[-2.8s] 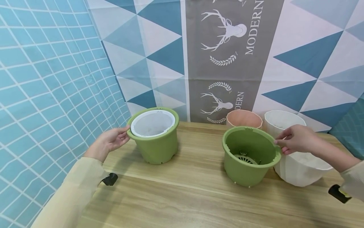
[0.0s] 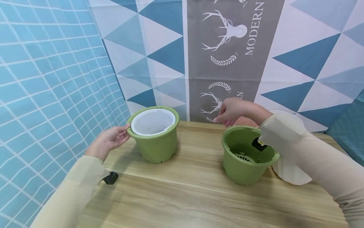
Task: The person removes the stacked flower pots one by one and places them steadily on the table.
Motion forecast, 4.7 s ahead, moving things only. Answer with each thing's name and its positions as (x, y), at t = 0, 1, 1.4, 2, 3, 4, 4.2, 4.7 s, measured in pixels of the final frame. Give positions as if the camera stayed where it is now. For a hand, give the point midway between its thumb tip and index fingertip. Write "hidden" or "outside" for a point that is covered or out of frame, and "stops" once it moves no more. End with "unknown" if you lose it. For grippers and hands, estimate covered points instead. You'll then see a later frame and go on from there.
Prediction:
right hand: (215, 122) (193, 120) (184, 121) (172, 119) (167, 119) (165, 114) (166, 112) (176, 116)

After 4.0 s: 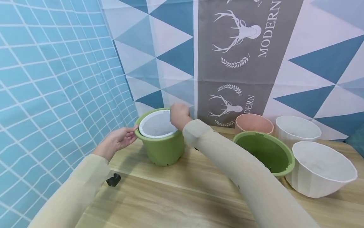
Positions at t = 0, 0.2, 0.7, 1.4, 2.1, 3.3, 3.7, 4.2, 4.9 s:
small round white plastic flower pot: (160, 126) (160, 126) (165, 121) (165, 118) (164, 120) (164, 119) (164, 118) (165, 116) (167, 114)
right hand: (173, 116) (174, 115) (183, 118) (183, 117) (183, 119) (181, 119) (181, 118) (183, 115) (186, 113)

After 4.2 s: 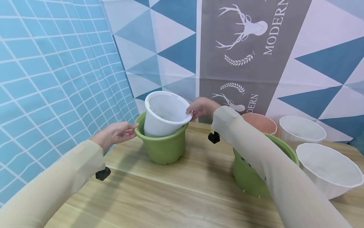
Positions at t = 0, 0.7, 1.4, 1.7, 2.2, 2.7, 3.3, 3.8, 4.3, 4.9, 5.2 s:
small round white plastic flower pot: (166, 115) (168, 112) (174, 105) (176, 102) (180, 102) (184, 99) (186, 99) (194, 91) (206, 95) (208, 102) (207, 106)
right hand: (184, 114) (187, 111) (193, 108) (196, 109) (200, 108) (202, 105) (204, 99) (211, 94) (223, 99) (224, 102) (223, 105)

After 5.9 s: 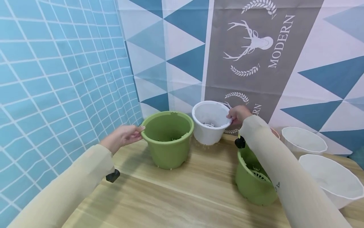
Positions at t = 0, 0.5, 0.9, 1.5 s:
small round white plastic flower pot: (211, 122) (212, 128) (213, 130) (216, 131)
right hand: (225, 119) (227, 121) (229, 122) (233, 125)

